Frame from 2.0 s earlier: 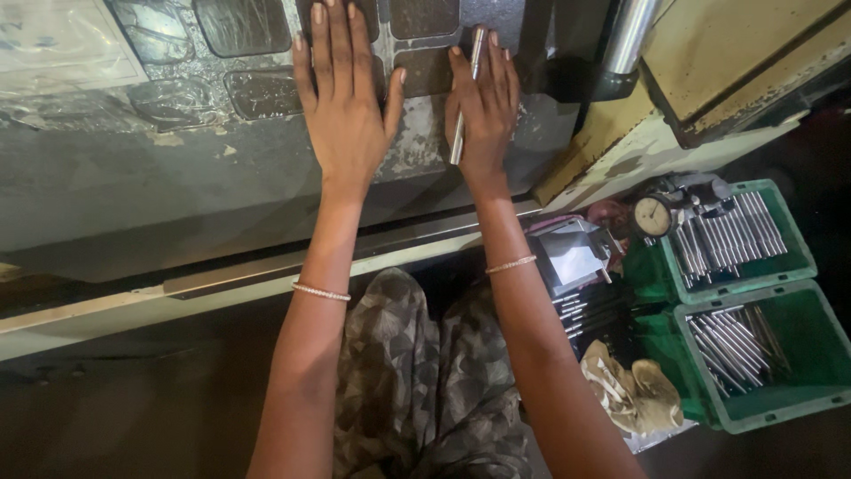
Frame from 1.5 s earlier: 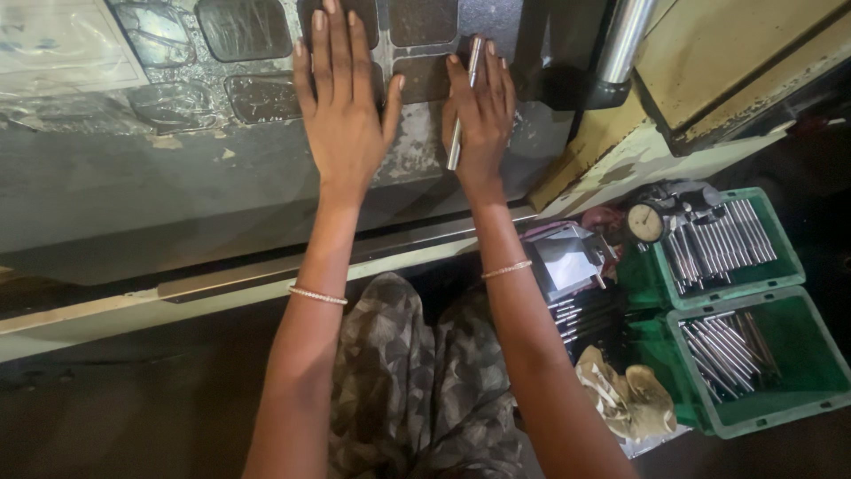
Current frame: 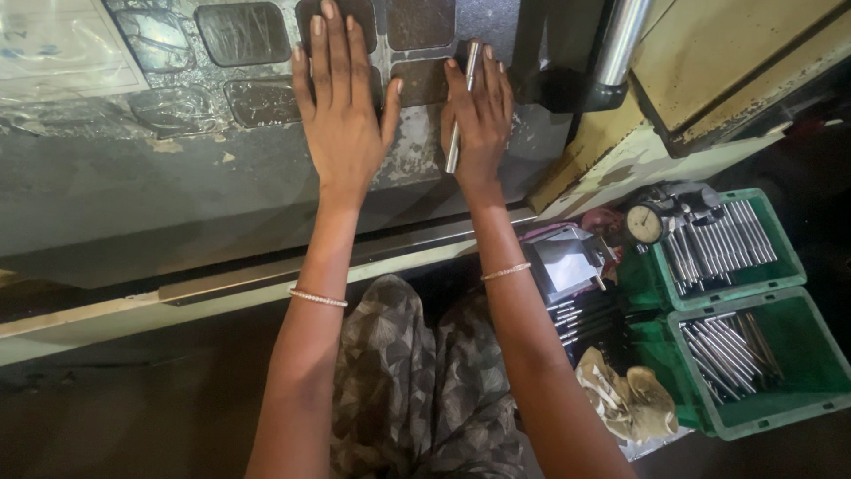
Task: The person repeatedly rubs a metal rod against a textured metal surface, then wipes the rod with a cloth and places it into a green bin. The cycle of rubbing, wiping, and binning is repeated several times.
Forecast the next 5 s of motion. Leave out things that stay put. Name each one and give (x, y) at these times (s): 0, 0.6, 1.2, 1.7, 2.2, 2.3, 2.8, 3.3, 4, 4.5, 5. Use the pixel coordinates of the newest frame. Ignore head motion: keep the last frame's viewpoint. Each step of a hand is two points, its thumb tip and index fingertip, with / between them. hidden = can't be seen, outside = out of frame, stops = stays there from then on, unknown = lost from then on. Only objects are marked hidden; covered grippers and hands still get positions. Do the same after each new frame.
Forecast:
steel rod: (463, 106) (464, 107) (462, 107) (462, 108) (461, 107) (461, 108) (463, 108) (464, 109) (482, 106) (460, 102) (465, 105)
right hand: (455, 92)/(452, 63) (456, 91)/(452, 62) (452, 93)/(451, 62) (451, 92)/(450, 63) (453, 93)/(451, 63) (450, 93)/(449, 63) (452, 94)/(452, 64) (456, 94)/(452, 64) (469, 91)/(478, 60) (434, 89)/(448, 55) (447, 89)/(459, 55)

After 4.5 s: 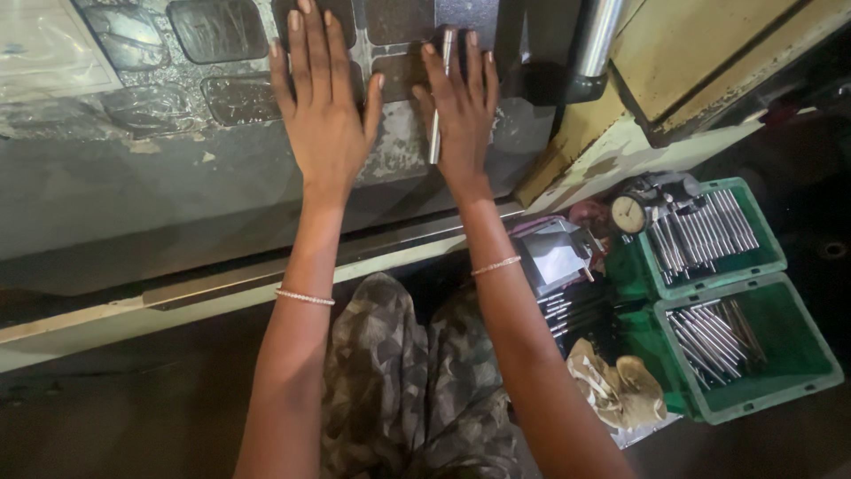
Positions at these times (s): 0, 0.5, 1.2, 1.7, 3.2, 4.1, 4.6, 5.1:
right hand: (415, 84)/(428, 49) (429, 84)/(439, 49) stops

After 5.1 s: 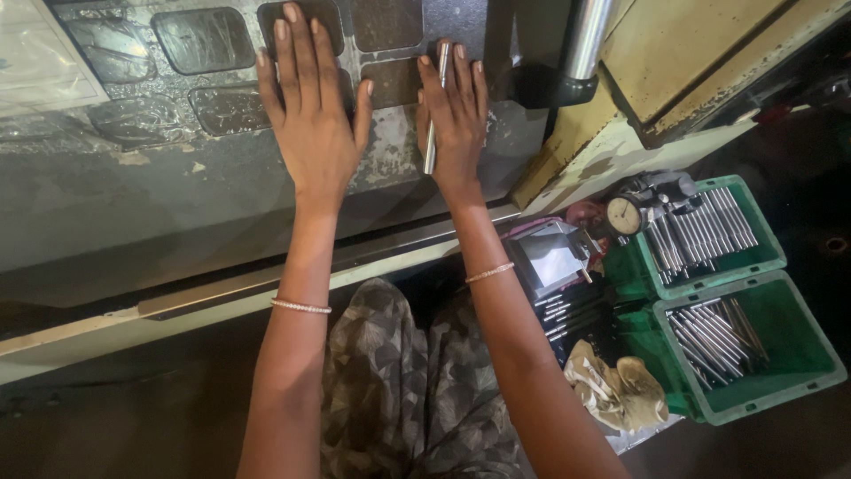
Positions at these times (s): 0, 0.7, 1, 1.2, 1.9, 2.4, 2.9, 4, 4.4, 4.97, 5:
steel rod: (436, 108) (436, 108) (437, 108) (436, 109) (437, 109) (437, 109) (437, 109) (618, 180) (597, 195) (601, 201) (602, 202)
gray sliding machine door with handle: (263, 150) (263, 150) (263, 150) (263, 150) (263, 150) (263, 150) (263, 150) (345, 140) stops
left hand: (365, 78)/(314, 27) (364, 78)/(313, 27) (364, 77)/(313, 26) (364, 79)/(314, 29) (365, 79)/(314, 28) (366, 78)/(315, 29) (363, 78)/(314, 26) (621, 9)/(603, 25) (616, 16)/(599, 41) stops
right hand: (425, 92)/(426, 57) (423, 93)/(426, 59) (424, 93)/(425, 60) (426, 92)/(425, 60) (425, 92)/(427, 59) (427, 94)/(426, 61) (426, 92)/(427, 59) (636, 167)/(615, 165) (617, 179)/(599, 179) (617, 184)/(597, 185) (617, 185)/(597, 186)

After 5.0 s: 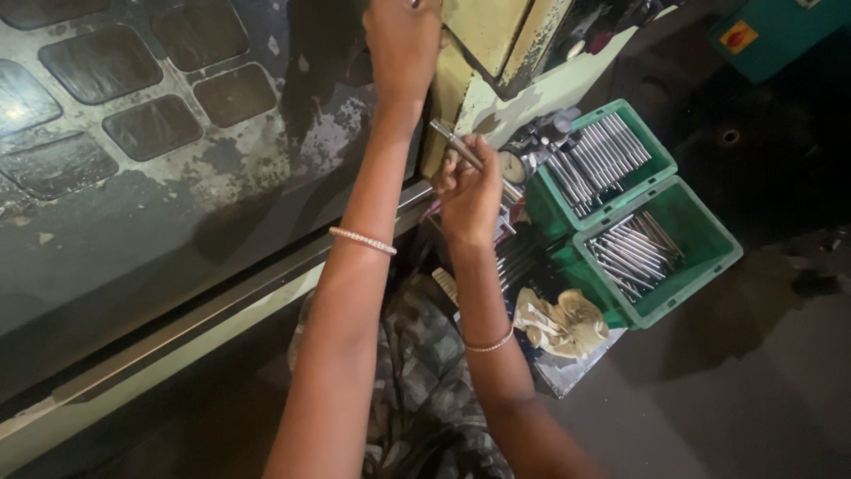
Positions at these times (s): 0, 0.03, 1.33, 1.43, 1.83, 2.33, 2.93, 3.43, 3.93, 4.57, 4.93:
steel rod: (475, 160) (476, 160) (343, 185) (321, 191) (154, 223) outside (39, 90) outside outside outside outside
steel rod: hidden hidden hidden hidden outside outside outside (47, 53) (47, 61) (48, 71) (45, 73)
gray sliding machine door with handle: (193, 168) (194, 167) outside outside outside outside outside outside outside outside outside
left hand: outside/(427, 14) outside/(428, 14) (156, 92)/(94, 43) (97, 119)/(4, 67) outside outside outside outside outside outside outside
right hand: (483, 140)/(467, 146) (483, 141)/(467, 146) (389, 147)/(376, 149) (377, 151)/(364, 152) (300, 155)/(277, 164) (107, 102)/(118, 130) (97, 56)/(90, 65) (61, 31)/(45, 46) (37, 59)/(84, 78) (49, 77)/(63, 68) (43, 82)/(61, 77)

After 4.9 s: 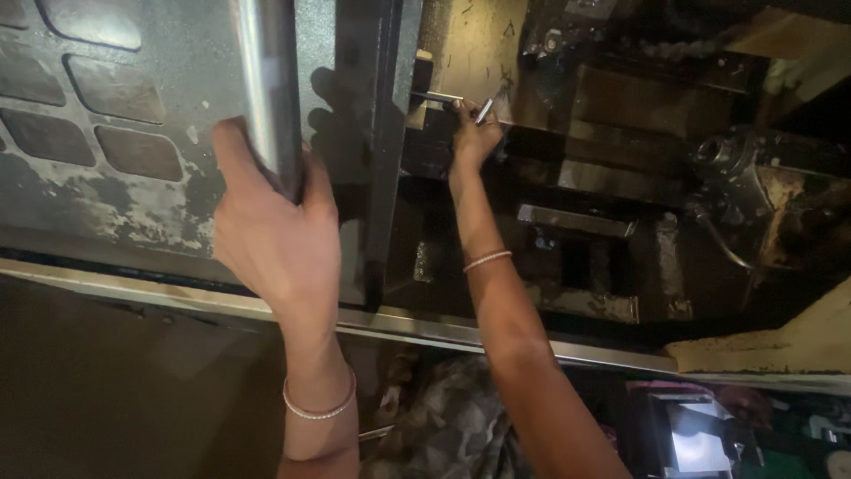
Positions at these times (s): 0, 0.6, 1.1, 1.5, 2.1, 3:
steel rod: (440, 97) (437, 101) (442, 117) (442, 117) hidden hidden
steel rod: (484, 112) (475, 96) (436, 204) (500, 298) (775, 459) outside
gray sliding machine door with handle: (101, 177) (104, 179) (113, 175) (177, 180) (330, 191) (461, 212)
left hand: (307, 147)/(253, 130) (310, 155)/(255, 137) (333, 175)/(313, 154) (360, 172)/(337, 166) (652, 199)/(610, 154) outside
right hand: (455, 101)/(466, 102) (462, 81)/(454, 86) (452, 160)/(450, 164) (492, 243)/(490, 236) (687, 333)/(693, 340) outside

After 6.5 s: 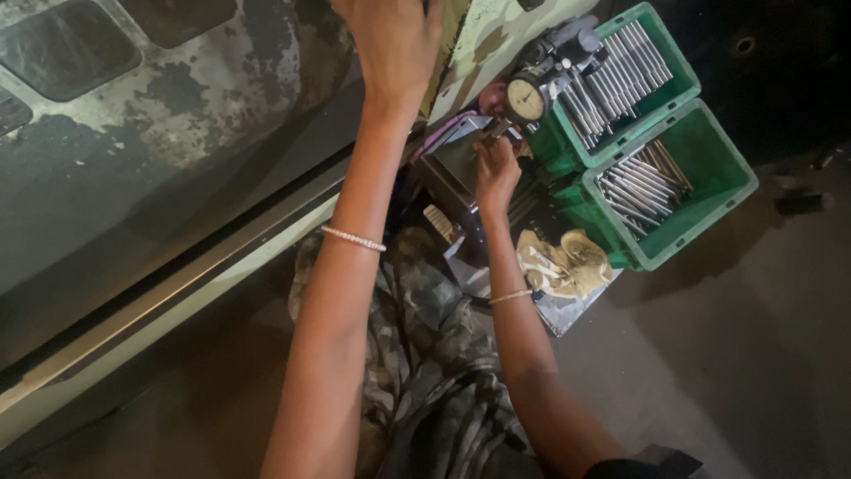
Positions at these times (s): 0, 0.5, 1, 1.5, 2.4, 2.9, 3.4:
steel rod: (495, 134) (495, 135) (514, 138) (485, 182) (459, 218) (416, 230) (413, 249)
small flat metal snap gauge: hidden hidden hidden hidden (431, 212) (407, 238) (404, 251)
right hand: (480, 155)/(487, 138) (482, 153)/(489, 139) (510, 142)/(517, 139) (495, 191)/(500, 176) (454, 200)/(449, 201) (429, 235)/(425, 230) (422, 262)/(421, 256)

